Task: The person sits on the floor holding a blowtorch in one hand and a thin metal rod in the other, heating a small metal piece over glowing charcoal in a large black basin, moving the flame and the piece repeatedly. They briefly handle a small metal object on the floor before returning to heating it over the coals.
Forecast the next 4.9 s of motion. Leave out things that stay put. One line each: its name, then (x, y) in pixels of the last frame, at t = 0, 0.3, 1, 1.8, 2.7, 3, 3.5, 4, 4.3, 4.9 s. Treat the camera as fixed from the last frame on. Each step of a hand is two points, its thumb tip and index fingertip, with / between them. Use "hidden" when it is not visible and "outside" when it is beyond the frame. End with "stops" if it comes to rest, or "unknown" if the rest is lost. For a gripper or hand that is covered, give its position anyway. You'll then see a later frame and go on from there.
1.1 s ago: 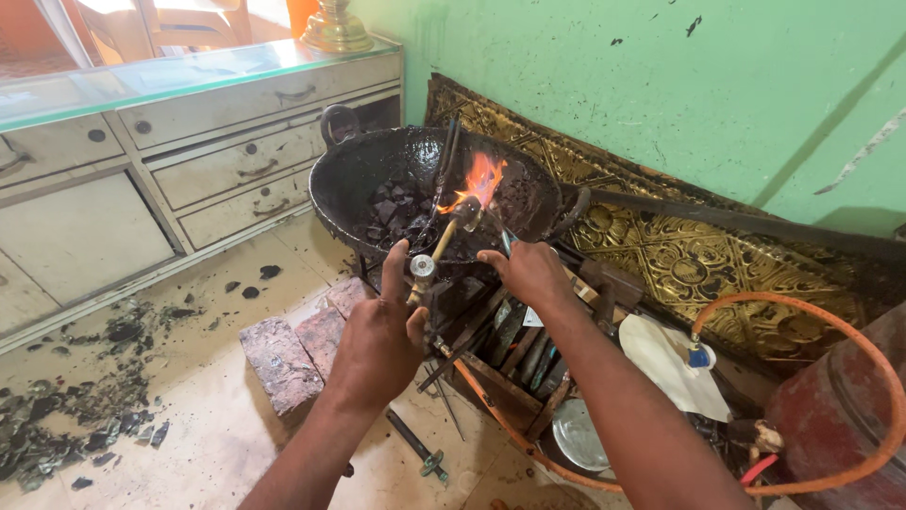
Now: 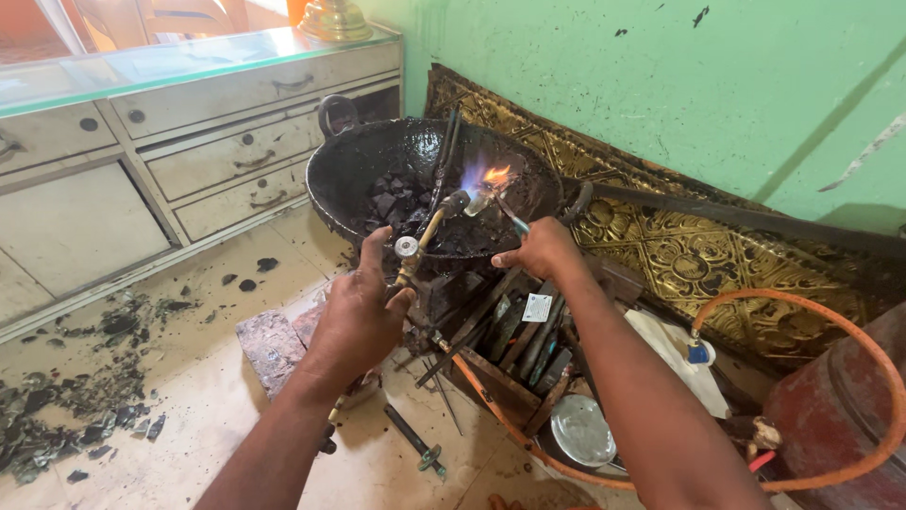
teal-handled pliers: (515, 221) (512, 222) (511, 219) (522, 220) (526, 224) (527, 221) (525, 223) (502, 216) (496, 216) (495, 219)
right hand: (498, 266)/(535, 260) (496, 271)/(533, 264) (495, 271)/(531, 259) (501, 246)/(525, 245) (548, 178)/(547, 216) (552, 186)/(549, 215) (544, 199)/(540, 223) (509, 212)/(522, 244) (502, 222)/(519, 250) (502, 225)/(518, 251)

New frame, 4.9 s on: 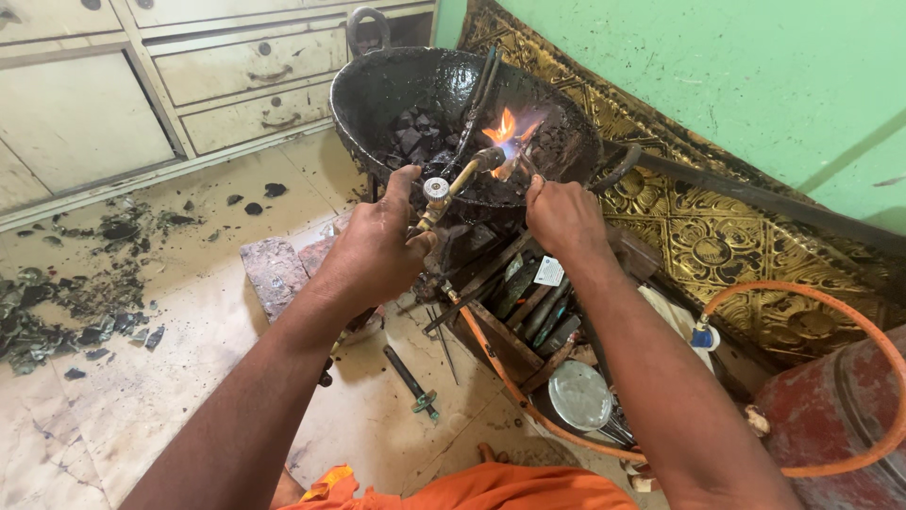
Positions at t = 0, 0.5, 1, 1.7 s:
brass gas blowtorch: (436, 203) (433, 203) (451, 202) (418, 194)
teal-handled pliers: (528, 170) (538, 164) (545, 161) (549, 163)
left hand: (433, 238)/(410, 168) (428, 238)/(406, 170) (445, 237)/(420, 168) (413, 236)/(393, 166)
right hand: (536, 177)/(546, 208) (550, 164)/(555, 203) (557, 146)/(560, 202) (568, 154)/(561, 201)

